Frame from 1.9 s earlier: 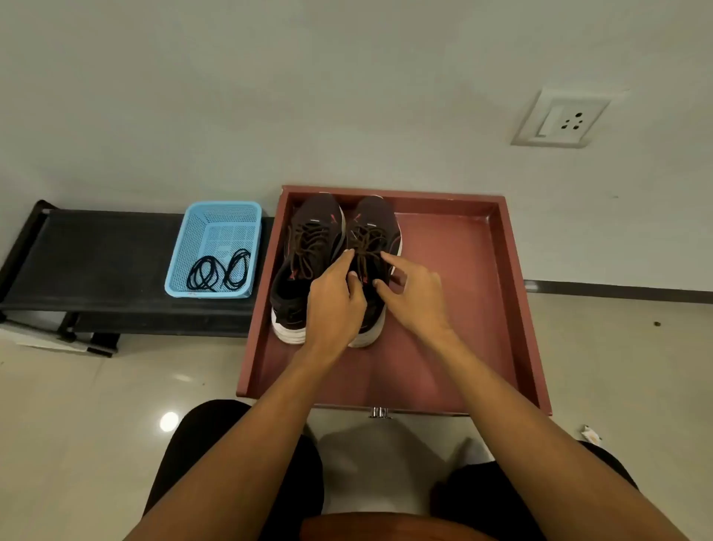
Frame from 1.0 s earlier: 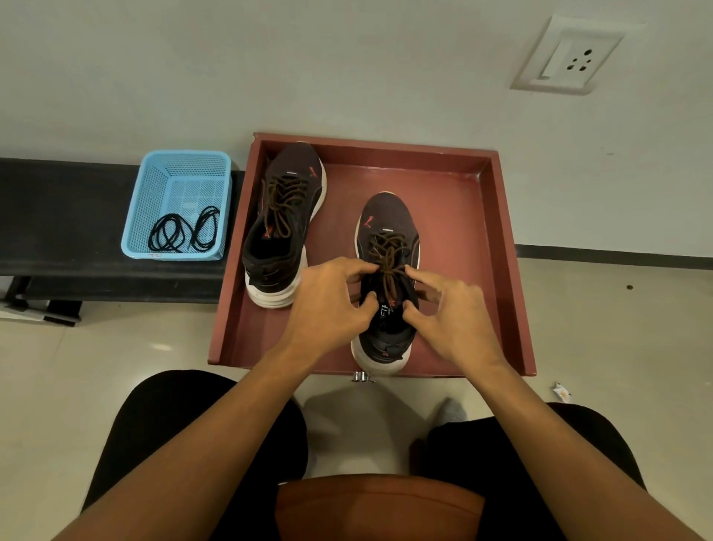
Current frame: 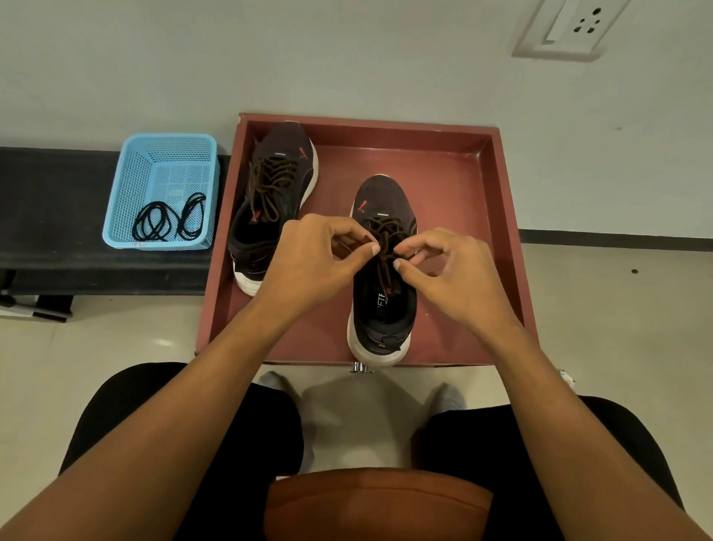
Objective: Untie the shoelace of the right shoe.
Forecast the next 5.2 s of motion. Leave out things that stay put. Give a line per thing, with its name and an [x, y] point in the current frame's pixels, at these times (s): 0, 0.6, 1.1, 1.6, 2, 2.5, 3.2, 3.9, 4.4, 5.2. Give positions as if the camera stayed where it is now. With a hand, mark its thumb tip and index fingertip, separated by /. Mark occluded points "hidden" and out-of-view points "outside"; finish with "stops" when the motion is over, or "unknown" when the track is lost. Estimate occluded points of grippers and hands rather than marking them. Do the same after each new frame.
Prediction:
dark sneaker with white sole: [383, 271] [383, 271] [383, 271] [383, 271] [383, 271] [383, 271] [383, 271] [383, 271] [383, 271] [393, 283]
brown shoelace: [385, 239] [386, 245] [384, 246] [385, 243] [388, 242] [386, 243] [386, 243] [385, 255] [384, 252] [398, 255]
left hand: [375, 245]/[375, 245] [373, 242]/[372, 247] [355, 219]/[357, 225] [329, 187]/[327, 211] [369, 239]/[373, 234] [381, 257]/[383, 251] [374, 255]/[378, 248] [353, 217]/[333, 241] [322, 194]/[300, 164] [396, 280]/[393, 266]
right hand: [398, 263]/[398, 255] [384, 292]/[396, 298] [425, 309]/[432, 308] [479, 274]/[478, 283] [449, 231]/[446, 234] [390, 264]/[387, 258] [402, 261]/[401, 256] [457, 239]/[453, 239] [470, 219]/[498, 192] [394, 284]/[414, 285]

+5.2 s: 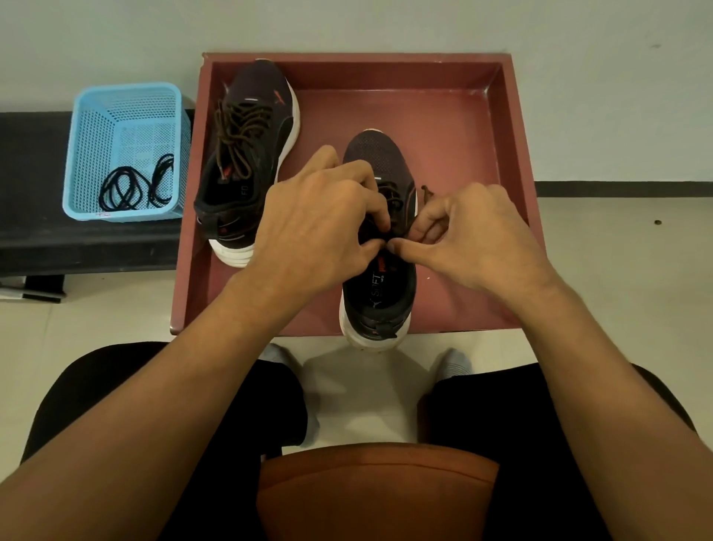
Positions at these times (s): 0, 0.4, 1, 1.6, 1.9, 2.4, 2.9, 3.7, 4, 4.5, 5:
brown shoelace: [390, 210] [392, 210] [394, 206] [378, 208] [379, 205] [393, 207] [368, 207] [371, 204] [371, 205] [377, 205] [377, 208]
left hand: [389, 238]/[385, 222] [394, 224]/[385, 216] [401, 242]/[400, 221] [349, 207]/[343, 202] [373, 221]/[370, 194] [379, 221]/[372, 220] [309, 151]/[299, 146] [363, 233]/[353, 247] [358, 233]/[352, 251] stops
right hand: [387, 243]/[410, 244] [403, 233]/[413, 249] [405, 236]/[417, 249] [408, 236]/[418, 246] [406, 234]/[416, 247] [410, 234]/[418, 245] [411, 235]/[421, 247] [363, 238]/[367, 219] [374, 233]/[379, 226] [384, 216]/[391, 190] [398, 228]/[404, 216]

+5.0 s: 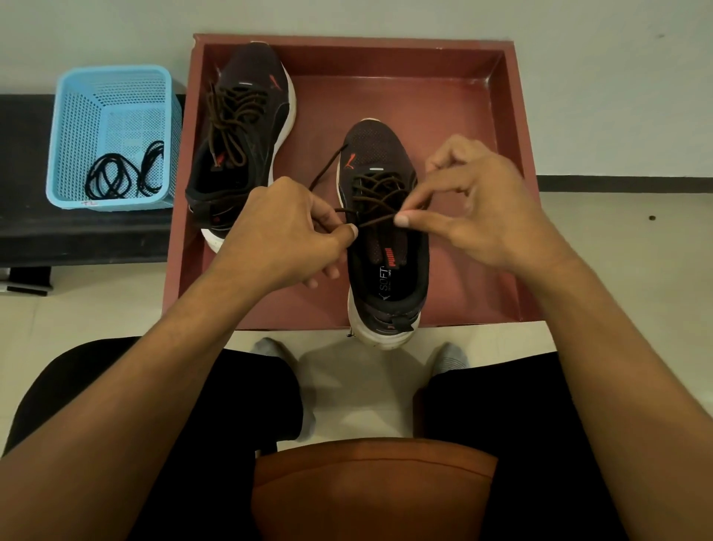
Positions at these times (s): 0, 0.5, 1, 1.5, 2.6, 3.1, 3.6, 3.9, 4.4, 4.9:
brown shoelace: [377, 197] [369, 194] [374, 197] [379, 198] [396, 197] [376, 196] [401, 195] [376, 193] [398, 190] [365, 189]
left hand: [355, 225]/[347, 246] [355, 226]/[347, 245] [344, 224]/[338, 243] [349, 224]/[337, 241] [396, 218]/[390, 212] [347, 184]/[335, 159] [403, 205]/[395, 200] [320, 169]/[315, 172] [412, 217]/[407, 200] [314, 149]/[315, 148]
right hand: [398, 218]/[404, 207] [381, 216]/[382, 192] [410, 205]/[414, 195] [445, 163]/[450, 150] [417, 216]/[420, 228] [419, 215]/[425, 225] [419, 213]/[424, 223] [425, 212]/[431, 221] stops

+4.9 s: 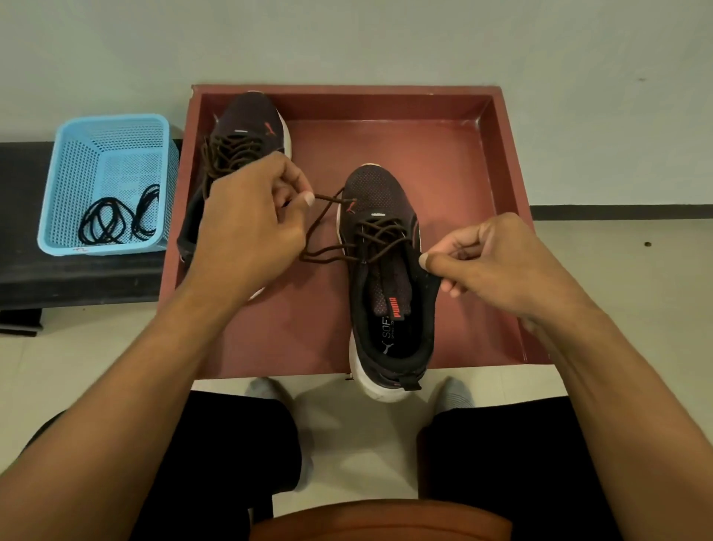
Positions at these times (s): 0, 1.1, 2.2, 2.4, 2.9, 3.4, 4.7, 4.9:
brown shoelace: [361, 234] [364, 235] [372, 236] [376, 237] [364, 232] [374, 233] [371, 230] [365, 232]
left hand: [309, 196]/[309, 196] [350, 259]/[343, 275] [348, 261]/[341, 276] [349, 260]/[339, 272] [352, 260]/[345, 275] [344, 263]/[337, 276] [336, 220]/[338, 221] [330, 216]/[335, 206]
right hand: [423, 258]/[427, 268] [372, 257]/[381, 253] [409, 231]/[415, 225] [443, 217]/[452, 211] [358, 265]/[360, 249] [448, 204]/[452, 202] [408, 245]/[409, 253] [407, 246]/[409, 254]

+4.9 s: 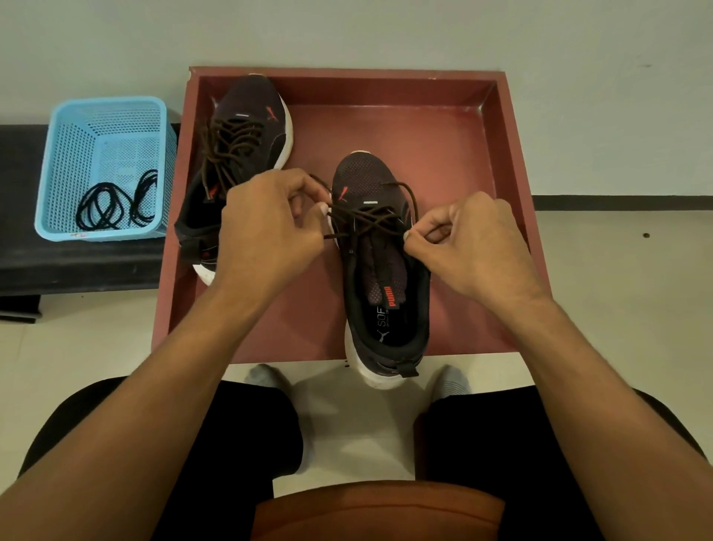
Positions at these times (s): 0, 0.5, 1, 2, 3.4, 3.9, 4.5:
brown shoelace: [367, 219] [394, 217] [377, 219] [370, 218] [396, 224] [383, 218] [376, 219]
left hand: [332, 203]/[336, 192] [398, 233]/[392, 223] [347, 207]/[342, 192] [313, 197]/[315, 190] [406, 235]/[396, 221] [369, 210]/[365, 211] [380, 231]/[344, 220]

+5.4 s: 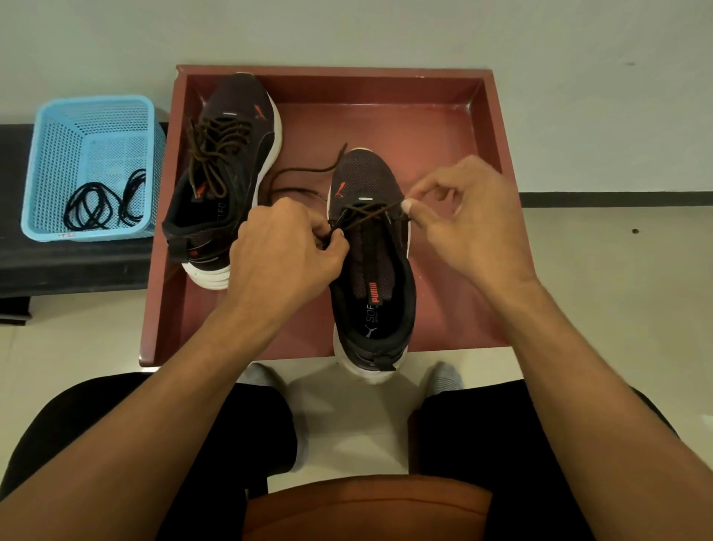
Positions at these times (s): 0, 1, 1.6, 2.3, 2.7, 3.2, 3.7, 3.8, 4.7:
brown shoelace: [363, 213] [369, 216] [353, 219] [371, 215] [357, 217] [366, 227] [359, 218] [364, 217] [388, 216]
left hand: [343, 228]/[333, 245] [347, 228]/[339, 245] [351, 230]/[344, 236] [350, 229]/[343, 236] [345, 229]/[338, 236] [353, 232]/[345, 236] [345, 231]/[340, 241] [346, 230]/[341, 238] [380, 223]/[390, 204]
right hand: [403, 200]/[411, 197] [420, 199]/[427, 202] [346, 237]/[351, 225] [384, 219]/[385, 199] [369, 233]/[382, 235] [363, 243]/[364, 225] [366, 241]/[382, 245] [382, 224]/[395, 229] [383, 225]/[408, 235]

